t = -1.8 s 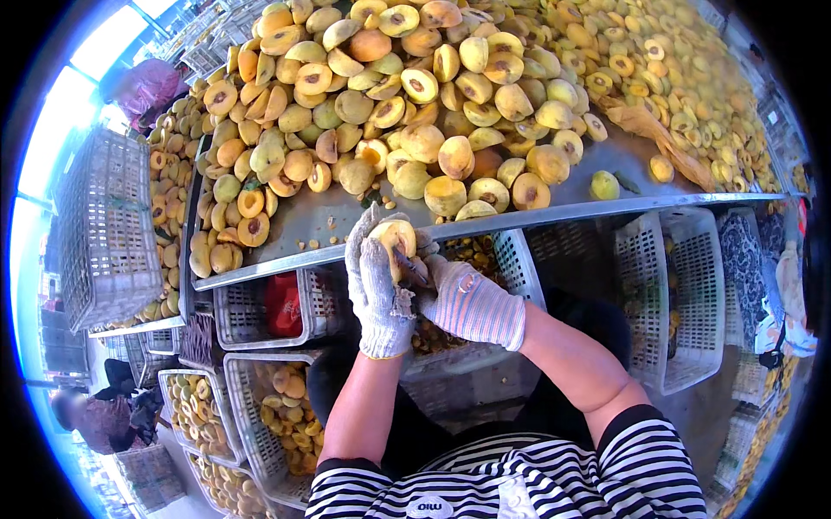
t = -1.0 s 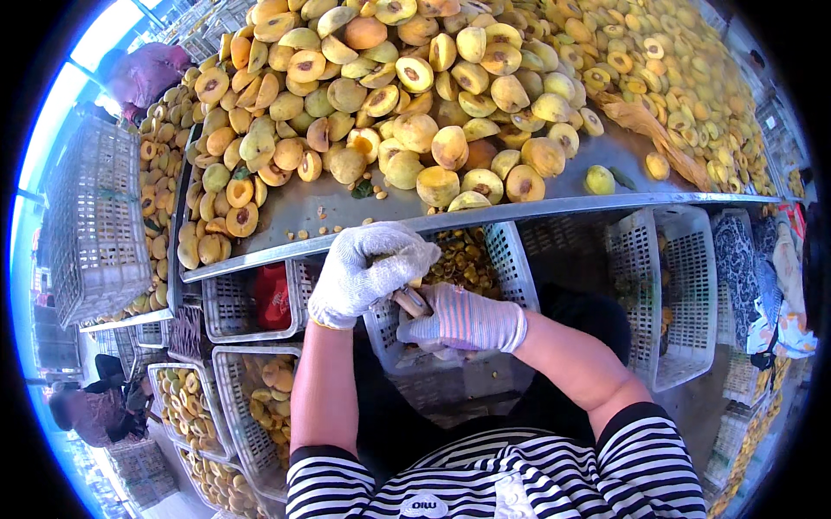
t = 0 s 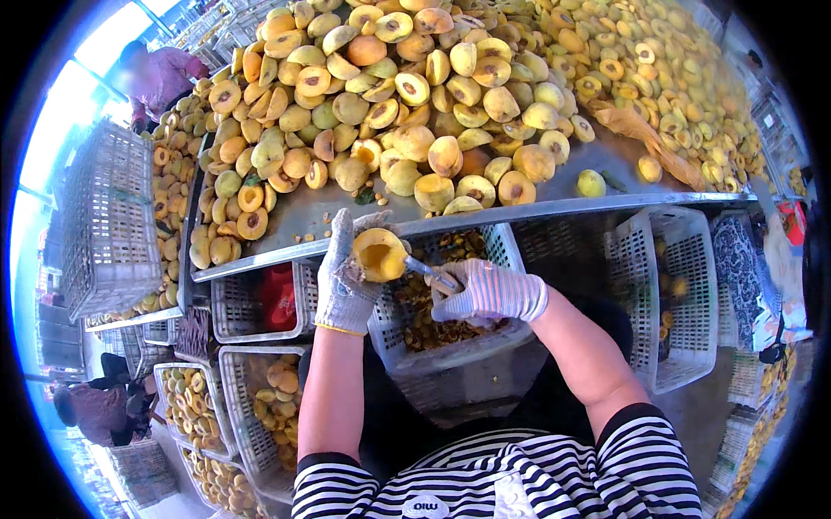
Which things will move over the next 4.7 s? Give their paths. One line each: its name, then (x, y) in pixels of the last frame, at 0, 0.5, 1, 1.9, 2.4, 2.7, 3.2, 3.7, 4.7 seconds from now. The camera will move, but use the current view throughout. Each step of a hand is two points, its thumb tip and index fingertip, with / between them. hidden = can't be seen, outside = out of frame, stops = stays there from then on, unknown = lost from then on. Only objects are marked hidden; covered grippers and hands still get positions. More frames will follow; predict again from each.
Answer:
pitting knife with wooden handle: (431, 274) (485, 211) (489, 198) (393, 257) (392, 277) (403, 295) (450, 282) (436, 263) (409, 258)
pale yellow peach half: hidden hidden hidden (364, 241) (365, 254) (386, 261) (380, 254) hidden hidden
left hand: (340, 218)/(379, 218) (264, 353)/(250, 346) (413, 167)/(379, 169) (316, 212)/(354, 205) (319, 227)/(354, 221) (359, 230)/(389, 233) (329, 213)/(382, 210) (350, 245)/(323, 225) (234, 224)/(220, 227)
right hand: (433, 316)/(446, 305) (461, 246)/(475, 246) (460, 233)/(468, 234) (387, 281)/(406, 261) (392, 297)/(401, 281) (405, 319)/(403, 304) (460, 309)/(464, 294) (449, 292)/(460, 272) (412, 280)/(422, 265)

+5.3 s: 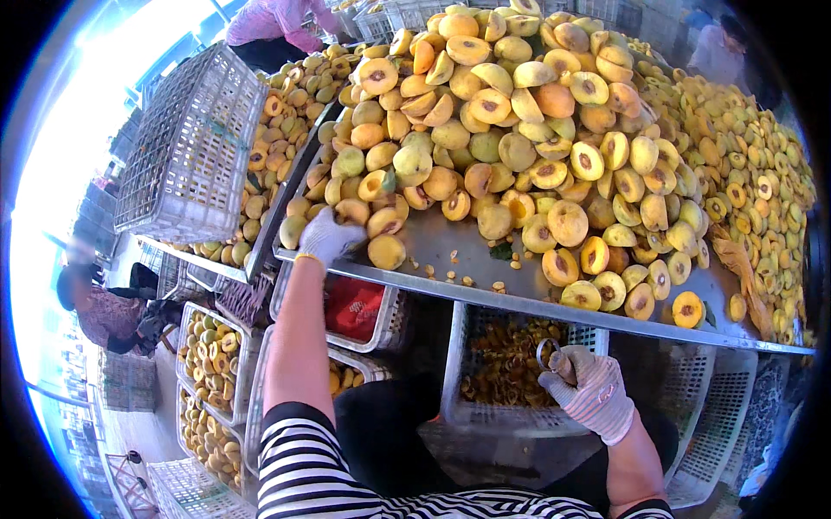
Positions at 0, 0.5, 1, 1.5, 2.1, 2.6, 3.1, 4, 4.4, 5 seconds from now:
pitting knife with wooden handle: (553, 358) (537, 335) (526, 329) (515, 330) (542, 329) (531, 339) (539, 339) (530, 345) (541, 335) (562, 312)
yellow peach half with red center: hidden hidden hidden (384, 243) (384, 243) (384, 243) (384, 243) (383, 234) (396, 229) (523, 298)
left hand: (360, 230)/(339, 216) (479, 250)/(428, 193) (400, 222)/(366, 185) (351, 252)/(329, 231) (312, 235)/(300, 212) (326, 289)/(301, 251) (410, 230)/(387, 191) (397, 249)/(395, 226) (358, 215)/(396, 210) (494, 274)/(519, 260)
right hand: (543, 382)/(558, 367) (528, 360)/(545, 350) (521, 351)/(535, 337) (511, 352)/(527, 340) (533, 353)/(553, 340) (524, 367)/(543, 354) (535, 365)/(550, 349) (525, 372)/(543, 357) (528, 367)/(546, 348) (539, 344)/(553, 323)

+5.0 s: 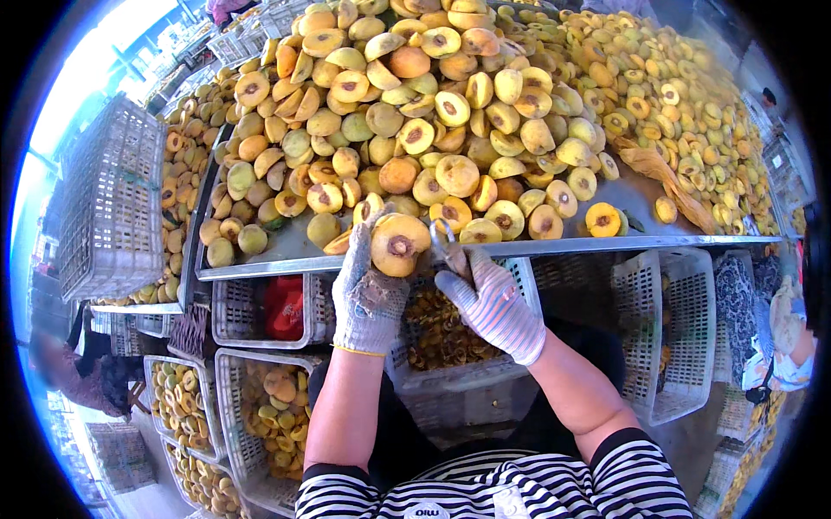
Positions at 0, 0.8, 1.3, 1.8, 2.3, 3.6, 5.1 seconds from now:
pitting knife with wooden handle: (449, 249) (423, 268) (432, 290) (430, 312) (424, 330) (475, 246) (479, 301)
yellow peach half with red center: (399, 244) (397, 251) (406, 257) (419, 277) (430, 306) hidden hidden
orange peach half: (339, 243) (339, 243) (339, 243) (339, 243) (339, 243) (443, 273) (397, 267)
left hand: (367, 231)/(394, 213) (354, 233)/(391, 219) (404, 250)/(401, 231) (426, 252)/(420, 238) (415, 279)/(443, 282) (433, 304)/(419, 222) (342, 222)/(393, 223)
right hand: (435, 285)/(446, 263) (409, 299)/(415, 283) (420, 313)/(422, 312) (401, 336)/(407, 326) (421, 369)/(421, 360) (455, 271)/(449, 271) (481, 338)/(482, 315)

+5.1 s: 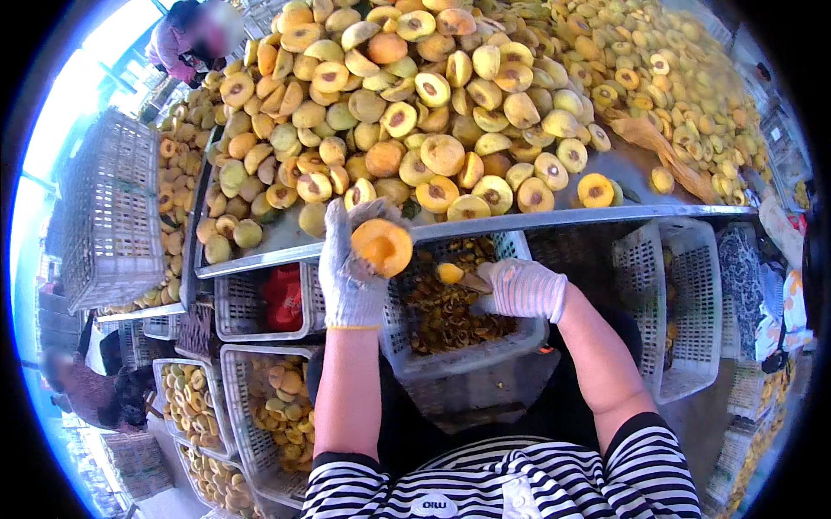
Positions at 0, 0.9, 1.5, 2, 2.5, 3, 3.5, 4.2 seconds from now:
pitting knife with wooden handle: (470, 280) (429, 251) (410, 257) (409, 274) (422, 286) (418, 286) (421, 297) (429, 290)
greenish-yellow peach half: (313, 219) (313, 202) (381, 247) (390, 250) (394, 256) (393, 261) (411, 252) (427, 259)
left hand: (326, 208)/(377, 206) (300, 205)/(308, 176) (328, 214)/(369, 206) (351, 226)/(380, 217) (349, 218)/(390, 215) (348, 230)/(384, 225) (403, 239)/(408, 233) (400, 215)/(430, 229)
right hand: (474, 318)/(475, 294) (421, 283)/(440, 261) (403, 301)/(413, 283) (400, 294)/(411, 291) (419, 312)/(419, 300) (409, 310)/(407, 295) (405, 326)/(415, 328) (405, 325)/(415, 322)

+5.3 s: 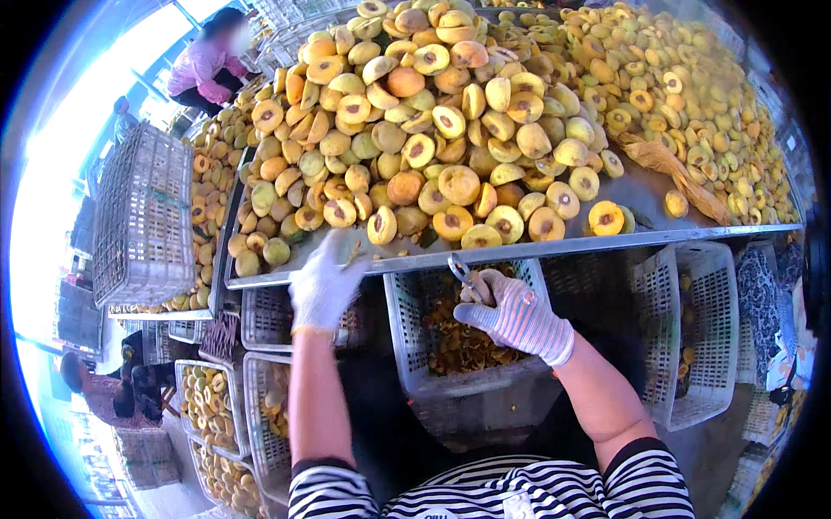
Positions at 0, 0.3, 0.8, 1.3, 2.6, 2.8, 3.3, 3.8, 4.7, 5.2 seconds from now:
pitting knife with wooden handle: (469, 280) (488, 252) (456, 261) (444, 270) (437, 283) (435, 289) (440, 310) (435, 315) (459, 307) (349, 470)
golden peach half with dark pit: (382, 226) (392, 218) (417, 277) (415, 278) (407, 272) (407, 272) (410, 277) (429, 284) (262, 380) hidden
left hand: (365, 259)/(339, 233) (394, 236)/(393, 210) (376, 253)/(410, 241) (392, 257)/(414, 245) (376, 261)/(389, 241) (379, 261)/(393, 242) (421, 261)/(420, 246) (415, 256)/(436, 257) (231, 358)/(250, 348) (380, 516)/(364, 502)
right hand: (453, 315)/(464, 296) (472, 276)/(480, 280) (431, 294)/(447, 258) (435, 287)/(444, 265) (433, 302)/(444, 292) (429, 318)/(438, 304) (424, 327)/(432, 335) (418, 343)/(429, 343) (458, 341)/(468, 316) outside/(350, 455)

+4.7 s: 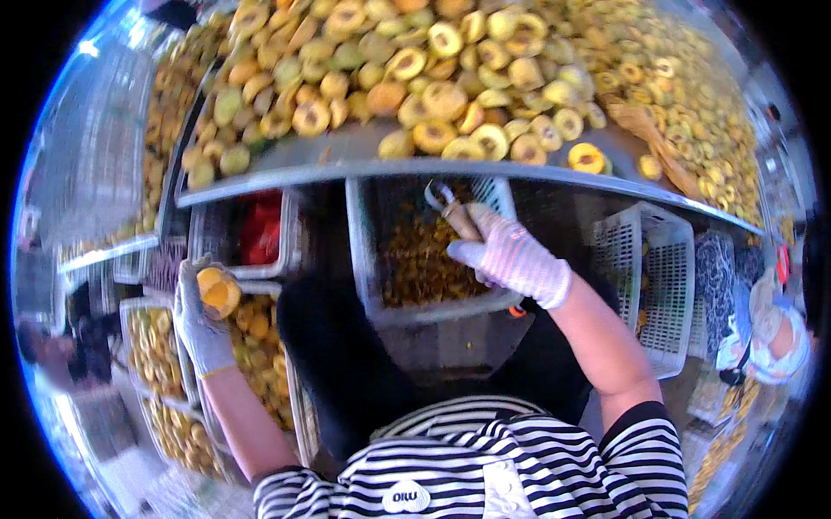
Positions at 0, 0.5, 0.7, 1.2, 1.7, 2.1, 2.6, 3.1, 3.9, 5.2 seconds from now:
pitting knife with wooden handle: (453, 213) (347, 392) (298, 461) (157, 453) (339, 252) (446, 285) (409, 281) (428, 274) (403, 270) (418, 266)
green peach half: (235, 160) (235, 160) (235, 160) (235, 160) (235, 160) (235, 160) (262, 161) (306, 156) stops
left hand: (182, 267)/(204, 256) (343, 458)/(323, 443) (351, 449)/(340, 437) (337, 425)/(320, 425) (199, 261)/(188, 244) (233, 126)/(202, 126) (267, 124)/(240, 115) (267, 106)/(243, 90) (289, 97)/(261, 100) (261, 89)/(245, 107)
right hand: (452, 248)/(459, 226) (381, 464)/(347, 370) (350, 500)/(298, 426) (291, 470)/(258, 429) (334, 302)/(342, 258) (452, 300)/(442, 282) (417, 297)/(408, 280) (430, 294)/(425, 277) (410, 291)/(409, 275) (423, 285)/(417, 273)

